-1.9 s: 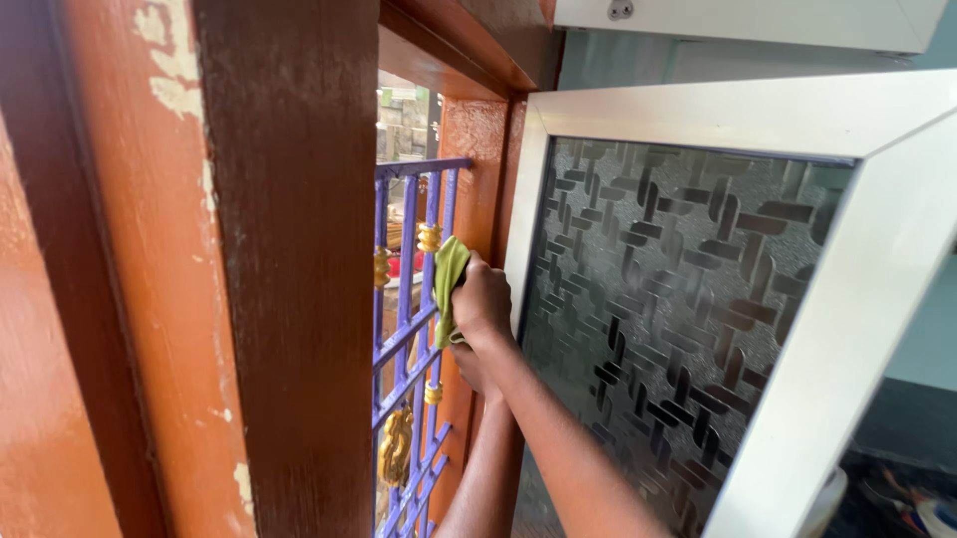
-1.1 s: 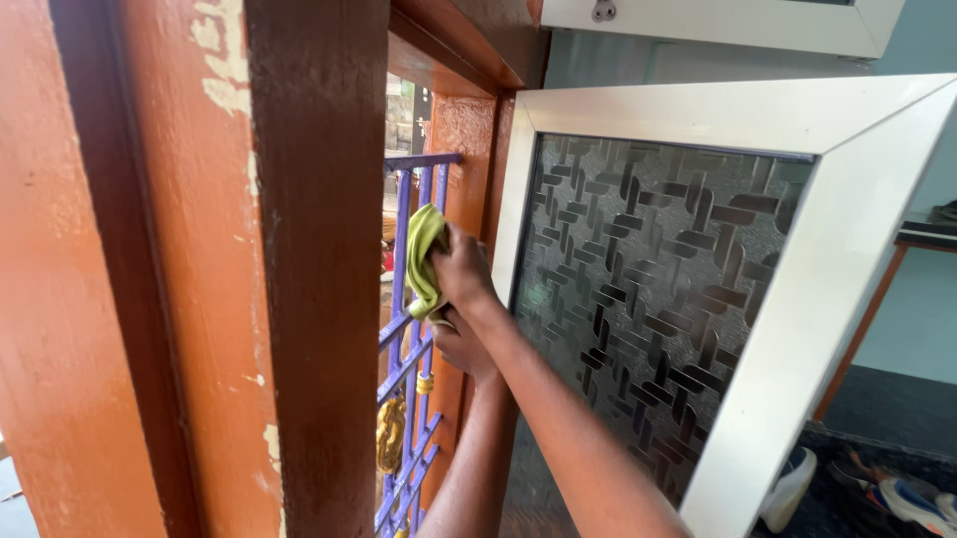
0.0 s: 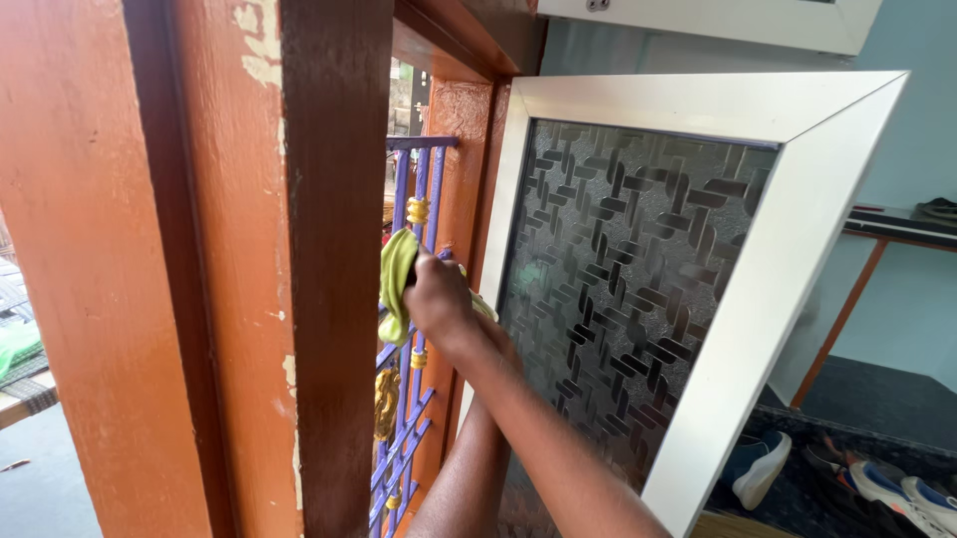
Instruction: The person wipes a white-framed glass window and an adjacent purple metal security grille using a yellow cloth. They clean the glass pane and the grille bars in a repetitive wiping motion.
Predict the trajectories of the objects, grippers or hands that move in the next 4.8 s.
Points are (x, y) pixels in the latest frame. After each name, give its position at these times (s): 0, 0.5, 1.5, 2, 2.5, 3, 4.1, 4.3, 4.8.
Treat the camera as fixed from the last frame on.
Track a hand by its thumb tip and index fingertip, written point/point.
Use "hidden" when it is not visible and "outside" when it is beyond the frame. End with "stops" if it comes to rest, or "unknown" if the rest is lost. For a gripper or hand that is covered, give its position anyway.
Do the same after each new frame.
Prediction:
yellow-green cloth: (396, 284) (396, 211) (403, 306) (439, 283) (435, 313) (421, 326) (422, 378) (423, 350) (415, 359)
left hand: (471, 314)/(471, 318) (469, 262)/(471, 257) (447, 319)/(454, 305) (450, 314)/(454, 329) (449, 341)/(439, 333) (453, 347)/(450, 343) (431, 429)/(435, 434) (448, 361)/(435, 346) (446, 327)/(440, 325)
right hand: (419, 272)/(412, 268) (403, 183)/(378, 172) (392, 326)/(407, 285) (437, 285)/(446, 256) (454, 312)/(451, 302) (396, 355)/(415, 370) (450, 323)/(443, 313) (438, 309)/(438, 296) (441, 350)/(429, 345)

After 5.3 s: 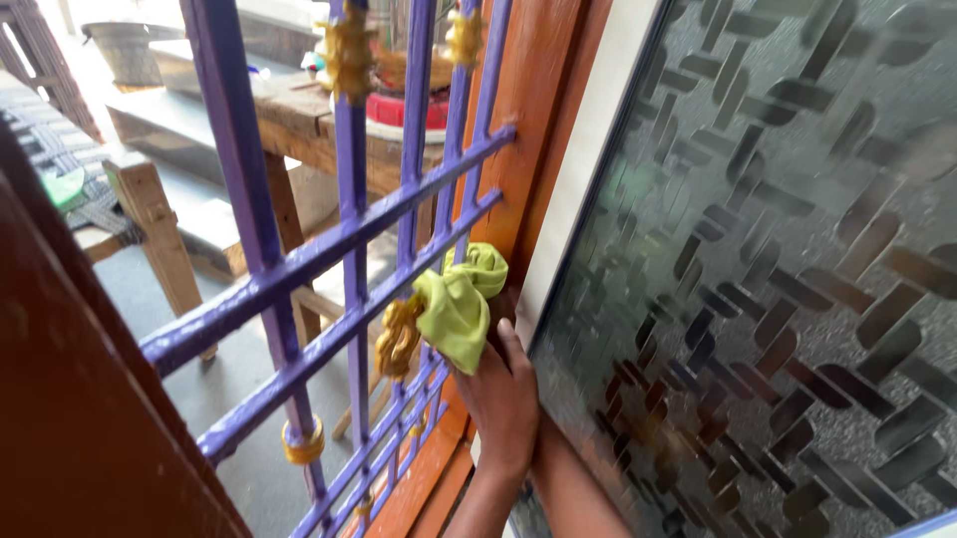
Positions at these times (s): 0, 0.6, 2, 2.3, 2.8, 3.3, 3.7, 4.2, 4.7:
yellow-green cloth: (461, 303) (463, 314) (433, 366) (464, 354) (460, 355) (418, 460) (458, 379) (445, 387) (430, 420)
left hand: (504, 328)/(483, 320) (501, 341)/(463, 318) (461, 388)/(472, 368) (457, 365)/(468, 353) (456, 370)/(462, 355) (429, 449)/(427, 436) (458, 400)/(451, 387) (430, 397)/(431, 407) (437, 428)/(431, 423)
right hand: (484, 330)/(476, 321) (487, 298)/(478, 303) (449, 393)/(441, 364) (477, 336)/(475, 326) (482, 332)/(480, 324) (440, 441)/(442, 428) (475, 360)/(471, 344) (461, 377)/(458, 364) (438, 416)/(444, 409)

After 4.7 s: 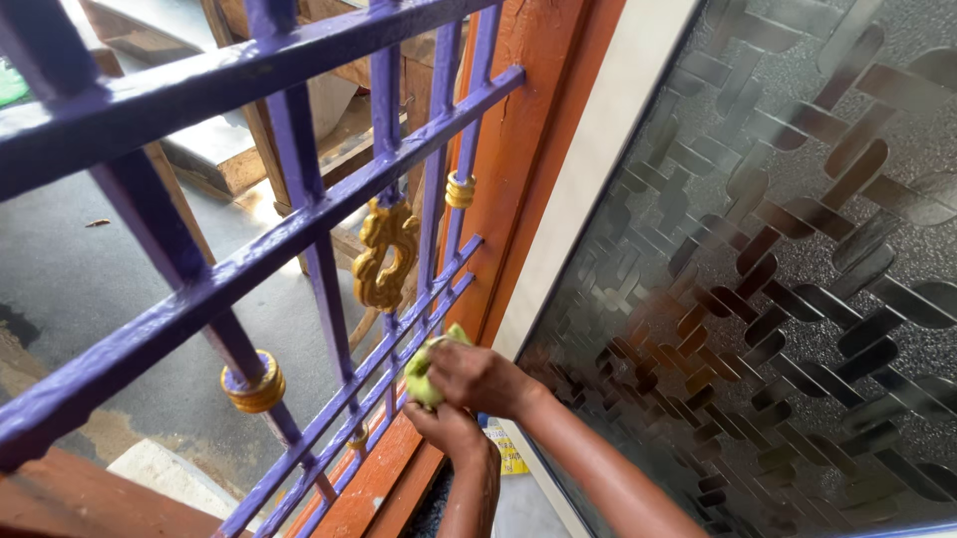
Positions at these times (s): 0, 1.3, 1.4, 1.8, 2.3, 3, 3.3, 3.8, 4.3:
yellow-green cloth: (426, 371) (437, 386) (436, 378) (439, 377) (445, 374) outside outside (446, 374) (414, 353)
left hand: (433, 380)/(428, 373) (442, 399)/(413, 379) (443, 398)/(412, 379) (446, 390)/(400, 375) (447, 389)/(403, 366) outside/(364, 529) (400, 521)/(386, 516) (408, 450)/(418, 449) (406, 379)/(400, 360)
right hand: (435, 368)/(442, 361) (448, 400)/(436, 366) (445, 391)/(440, 358) (444, 380)/(434, 366) (448, 384)/(438, 376) outside/(353, 537) outside (476, 349)/(466, 341) (396, 381)/(396, 360)

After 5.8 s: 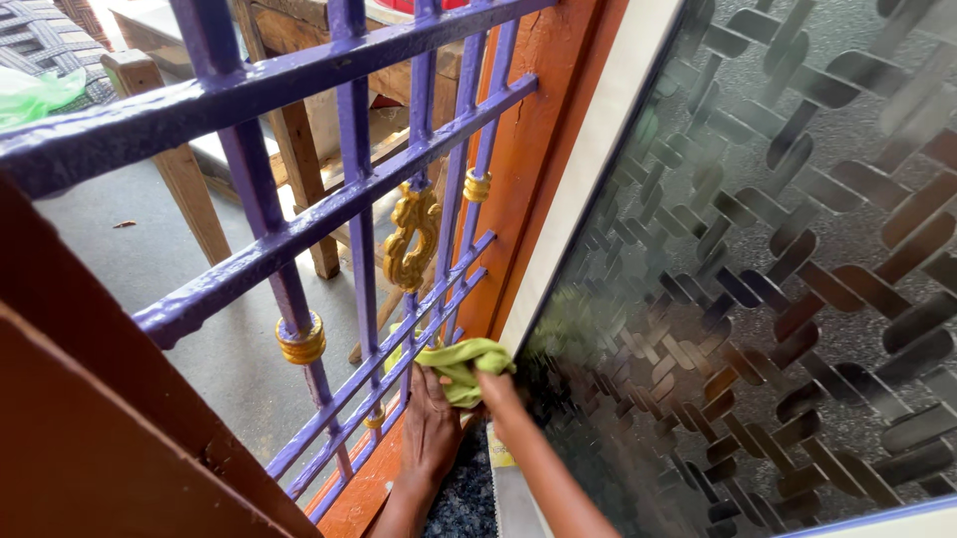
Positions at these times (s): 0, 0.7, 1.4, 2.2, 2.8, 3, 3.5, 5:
yellow-green cloth: (461, 366) (473, 309) (466, 317) (464, 338) (472, 350) (472, 357) (467, 347) (410, 406)
left hand: (463, 398)/(422, 357) (491, 389)/(453, 350) (438, 371)/(425, 355) (441, 350)/(430, 339) (445, 354)/(429, 343) (445, 355)/(429, 345) (441, 357)/(427, 348) (426, 428)/(414, 400)
right hand: (475, 363)/(469, 367) (470, 306)/(468, 295) (435, 327)/(442, 326) (440, 344)/(448, 334) (445, 353)/(456, 351) (446, 347)/(444, 343) (449, 335)/(438, 335) (421, 379)/(415, 373)

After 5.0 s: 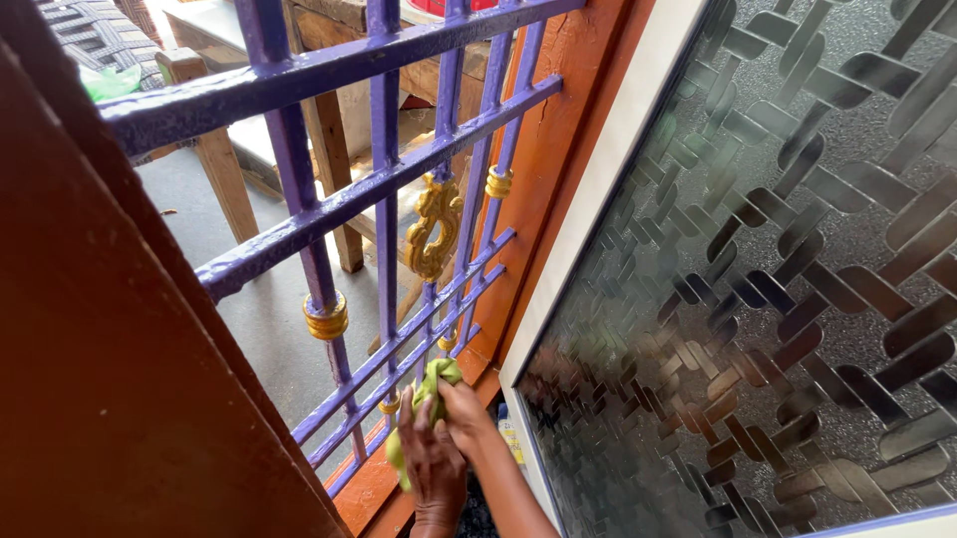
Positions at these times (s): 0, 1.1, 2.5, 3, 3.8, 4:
yellow-green cloth: (425, 400) (435, 355) (426, 392) (392, 420) (422, 404) (504, 358)
left hand: (440, 421)/(429, 394) (457, 419)/(432, 404) (417, 425)/(420, 416) (384, 447)/(365, 446) (465, 430)/(407, 420) (506, 394)/(484, 365)
right hand: (436, 375)/(431, 370) (427, 370)/(431, 357) (417, 406)/(450, 370) (400, 421)/(397, 385) (431, 412)/(429, 393) (500, 358)/(504, 326)

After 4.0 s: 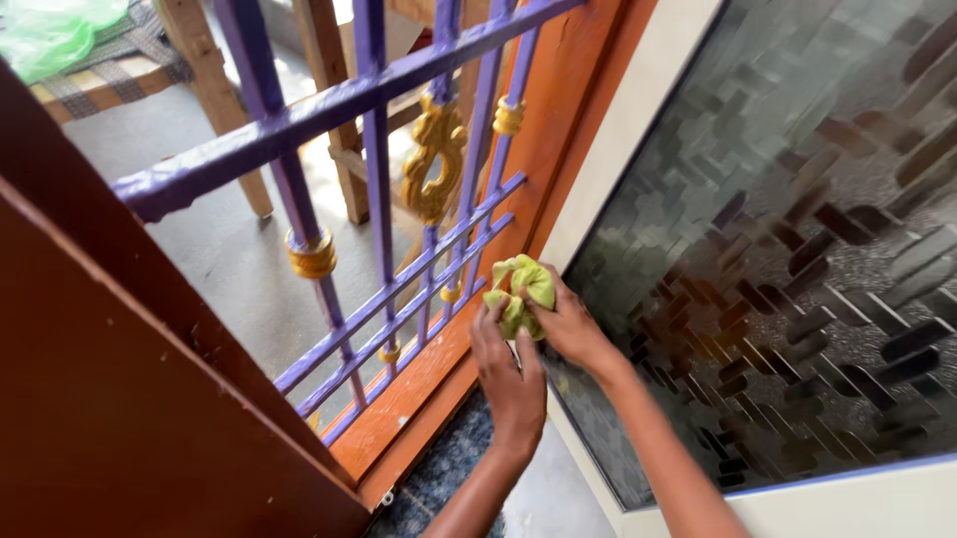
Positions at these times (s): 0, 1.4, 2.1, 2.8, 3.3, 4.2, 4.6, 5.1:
yellow-green cloth: (520, 293) outside hidden outside outside outside outside outside
left hand: (520, 330)/(499, 299) outside outside unknown

